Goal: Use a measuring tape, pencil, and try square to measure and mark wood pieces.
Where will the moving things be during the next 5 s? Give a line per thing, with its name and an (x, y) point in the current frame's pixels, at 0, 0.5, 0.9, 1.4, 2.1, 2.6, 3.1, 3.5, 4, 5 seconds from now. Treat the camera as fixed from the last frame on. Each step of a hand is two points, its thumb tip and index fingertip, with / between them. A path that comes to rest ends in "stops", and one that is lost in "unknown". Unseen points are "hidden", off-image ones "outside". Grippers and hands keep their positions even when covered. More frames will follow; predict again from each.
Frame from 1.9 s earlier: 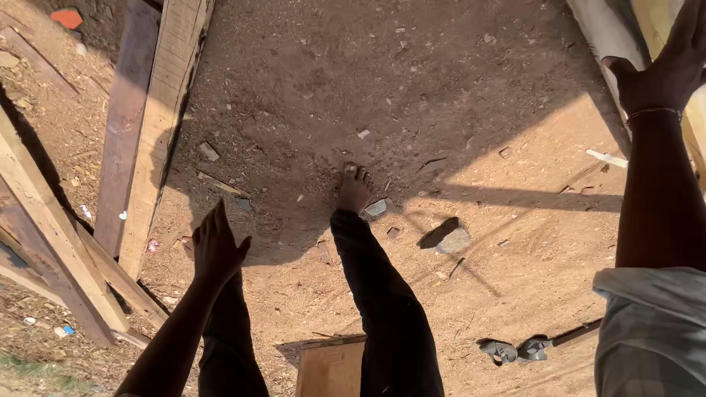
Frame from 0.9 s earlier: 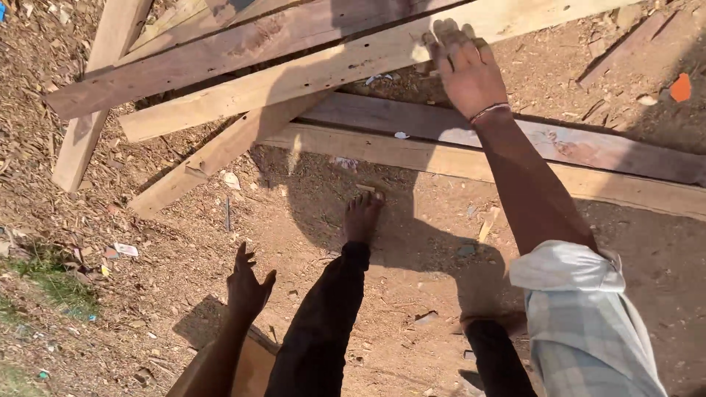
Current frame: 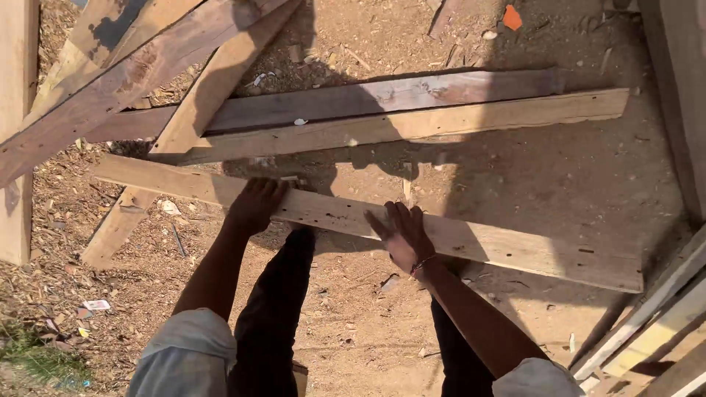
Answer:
pale plank with nail holes: (364, 221) (533, 265) (670, 274) (672, 298) stops
dark reddish-brown plank with holes: (132, 77) (132, 77) (132, 77) (132, 77) (132, 77) (158, 76) (223, 158) (351, 242) (488, 290) (686, 311)
left hand: (264, 209)/(280, 182) (495, 247)/(534, 227) outside (436, 276)/(455, 249) (275, 250)/(249, 220) (219, 261)/(182, 247) (235, 267)/(192, 247) (264, 237)/(282, 202) (443, 267)/(463, 243) (569, 300)/(591, 297)
right hand: (391, 232)/(368, 207) (587, 316)/(595, 296) (638, 343)/(689, 341) (564, 310)/(595, 305) (399, 192)/(402, 155) (275, 44)/(264, 9) (326, 161)/(327, 141) (409, 284)/(406, 253) (550, 358)/(585, 330) (591, 350)/(608, 331)

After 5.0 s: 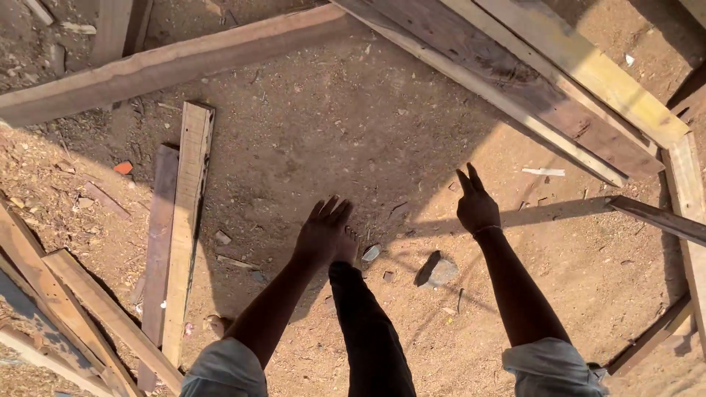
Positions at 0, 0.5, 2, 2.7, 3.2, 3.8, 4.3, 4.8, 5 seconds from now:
tan plank with a knot: (116, 322) (116, 322) (201, 336) (269, 170) (565, 61) outside stops
purplish-grey plank: (159, 259) (159, 259) (159, 259) (159, 259) (159, 259) (159, 259) (159, 259) (185, 249) (185, 244)
left hand: (337, 227)/(348, 204) (225, 358)/(203, 343) (210, 353)/(198, 346) (232, 180)/(231, 154) (430, 77)/(445, 38) (235, 337)/(217, 318) (202, 347)/(174, 343) (167, 302)/(143, 293) (157, 304)/(143, 291)
right hand: (466, 200)/(459, 169) (338, 254)/(327, 233) (222, 308)/(201, 294) (426, 163)/(426, 133) (583, 122)/(618, 82) (383, 226)/(381, 199) (250, 229)/(227, 218) (176, 232)/(151, 215) (177, 222)/(151, 217)

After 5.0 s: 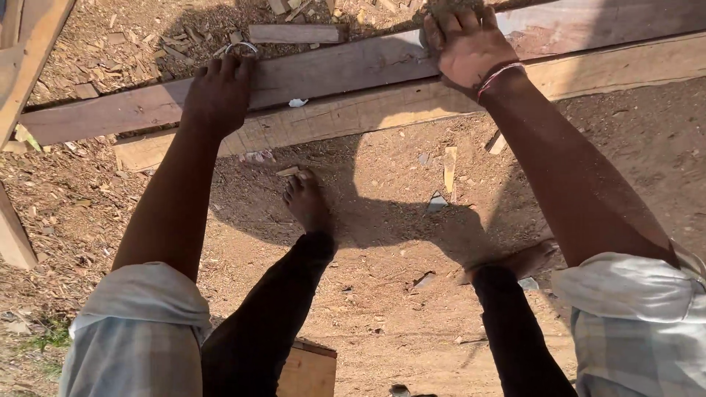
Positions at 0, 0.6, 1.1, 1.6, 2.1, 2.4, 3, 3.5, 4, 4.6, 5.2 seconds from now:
purplish-grey plank: (353, 66) (377, 93) (418, 103) (432, 177) (614, 348) outside outside stops
long pale rough-edged plank: (403, 107) (403, 107) (422, 80) (455, 157) (694, 356) outside hidden hidden hidden hidden hidden
left hand: (239, 91)/(247, 55) (248, 123)/(251, 68) (312, 118)/(319, 91) (306, 183)/(314, 148) (516, 319)/(587, 290) outside outside (344, 335)/(345, 295) (241, 328)/(200, 290) (105, 196)/(11, 156) (90, 50)/(60, 22)
right hand: (439, 68)/(432, 15) (475, 83)/(474, 48) (535, 77)/(523, 45) (533, 168)/(523, 143) outside outside (700, 370)/outside (550, 354)/(561, 328) (511, 256)/(532, 215) outside outside

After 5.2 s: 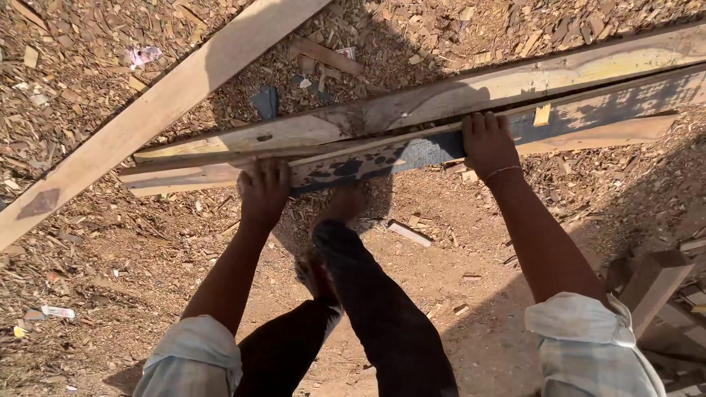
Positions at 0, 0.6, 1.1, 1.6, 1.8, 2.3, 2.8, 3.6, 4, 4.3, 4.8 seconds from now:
plank with black paint: (430, 149) (389, 179) (370, 170) (384, 179) (386, 182) (360, 289) outside outside outside outside outside
orange-brown plank: (574, 137) (383, 148) (369, 141) (379, 158) (387, 163) (370, 279) outside outside outside outside outside
left hand: (282, 181)/(277, 161) (217, 192)/(209, 178) (277, 193)/(264, 145) (275, 190)/(273, 155) (277, 197)/(273, 158) (230, 294)/(236, 272) (333, 393)/(356, 372) outside outside (470, 394)/(479, 371) outside/(347, 368)
right hand: (466, 161)/(468, 116) (402, 186)/(405, 153) (425, 175)/(420, 124) (444, 174)/(427, 136) (455, 167)/(442, 137) (450, 285)/(442, 271) outside/(464, 396) outside outside outside outside/(486, 387)

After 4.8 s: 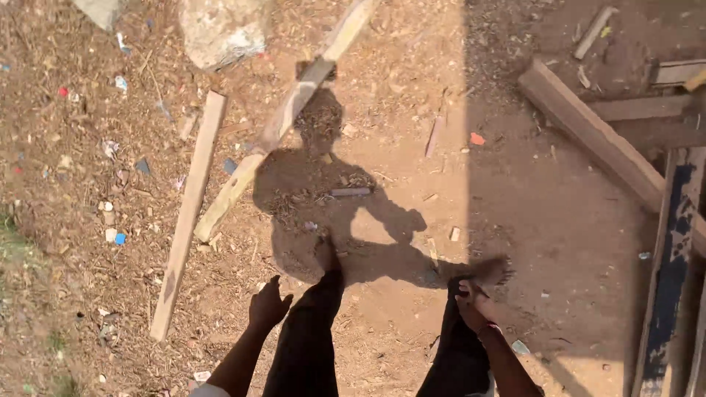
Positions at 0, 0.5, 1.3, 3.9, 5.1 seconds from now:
yellowish plank with a slot: (287, 116) (287, 116) (272, 144) (684, 326) (684, 326)
pale plank with dark diamond patch: (190, 215) (190, 215) (204, 201) outside outside
left hand: (291, 298)/(275, 276) (232, 333)/(200, 327) (198, 253)/(181, 244) (581, 280)/(587, 247) (669, 266)/(694, 254)
right hand: (455, 297)/(458, 280) (343, 205)/(343, 186) (282, 141)/(264, 133) (673, 343)/(638, 319) (563, 388)/(543, 379)

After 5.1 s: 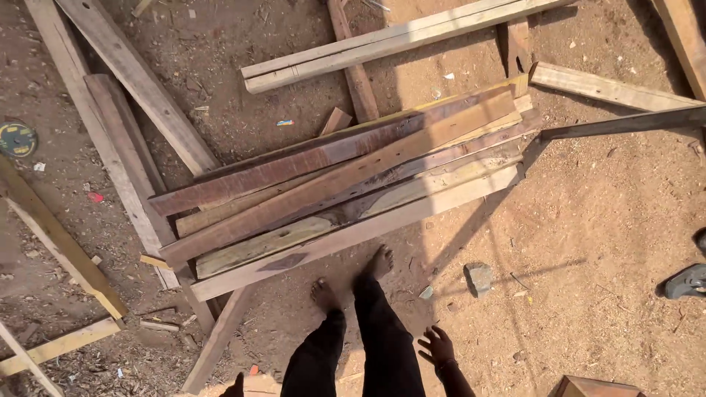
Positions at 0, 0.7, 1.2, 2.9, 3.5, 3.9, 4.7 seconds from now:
left hand: (266, 386)/(258, 353) (218, 326)/(192, 308) (127, 63)/(123, 47) unknown
right hand: (427, 327)/(429, 325) (458, 246)/(464, 236) (423, 153)/(431, 143) outside unknown

